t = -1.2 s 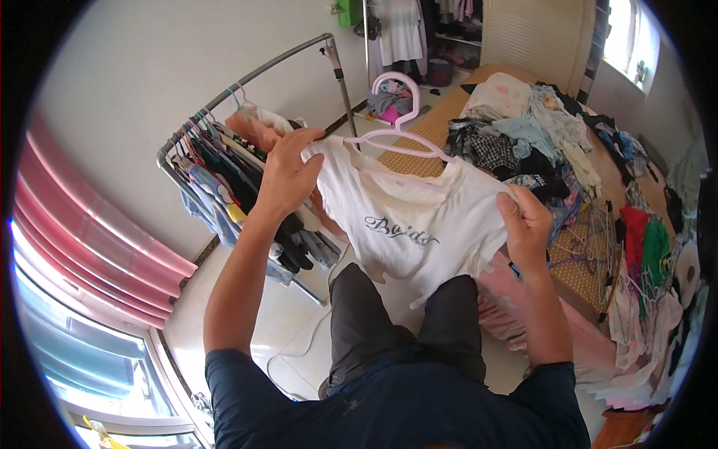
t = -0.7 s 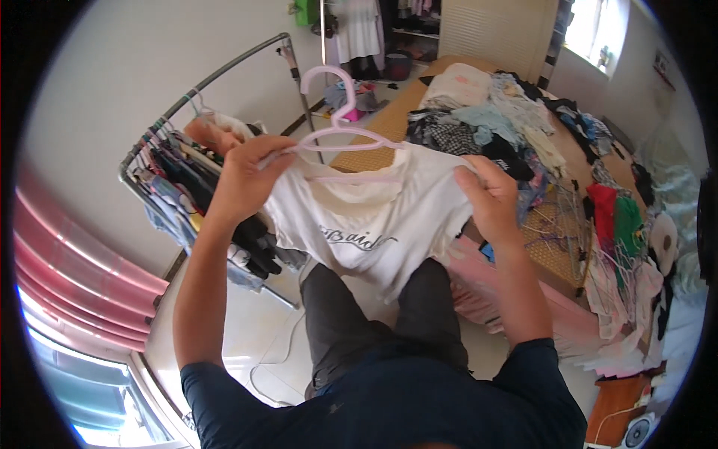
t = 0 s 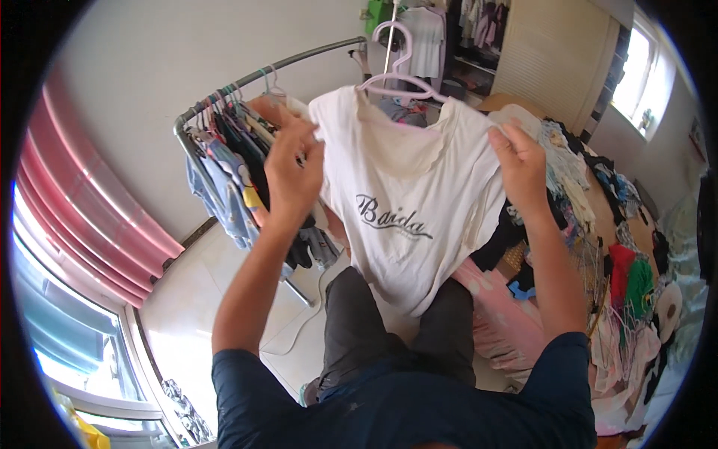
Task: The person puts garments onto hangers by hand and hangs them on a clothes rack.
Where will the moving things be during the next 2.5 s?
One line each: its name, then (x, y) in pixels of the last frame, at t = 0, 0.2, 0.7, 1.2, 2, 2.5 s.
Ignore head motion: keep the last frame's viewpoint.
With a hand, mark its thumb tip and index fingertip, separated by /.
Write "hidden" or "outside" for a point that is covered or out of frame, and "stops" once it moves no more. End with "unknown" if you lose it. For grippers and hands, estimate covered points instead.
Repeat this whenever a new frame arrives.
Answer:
white printed T-shirt: (402, 200) (389, 177) (403, 84) (382, 93) (355, 106) (354, 121)
pink plastic hanger: (396, 76) (377, 52) hidden hidden (357, 33) (336, 59)
left hand: (320, 146)/(318, 129) (325, 201)/(322, 187) (361, 295)/(360, 289) (363, 292)/(361, 287) (365, 289)/(364, 284) (368, 289)/(366, 284)
right hand: (492, 131)/(494, 138) (465, 95)/(472, 105) outside unknown

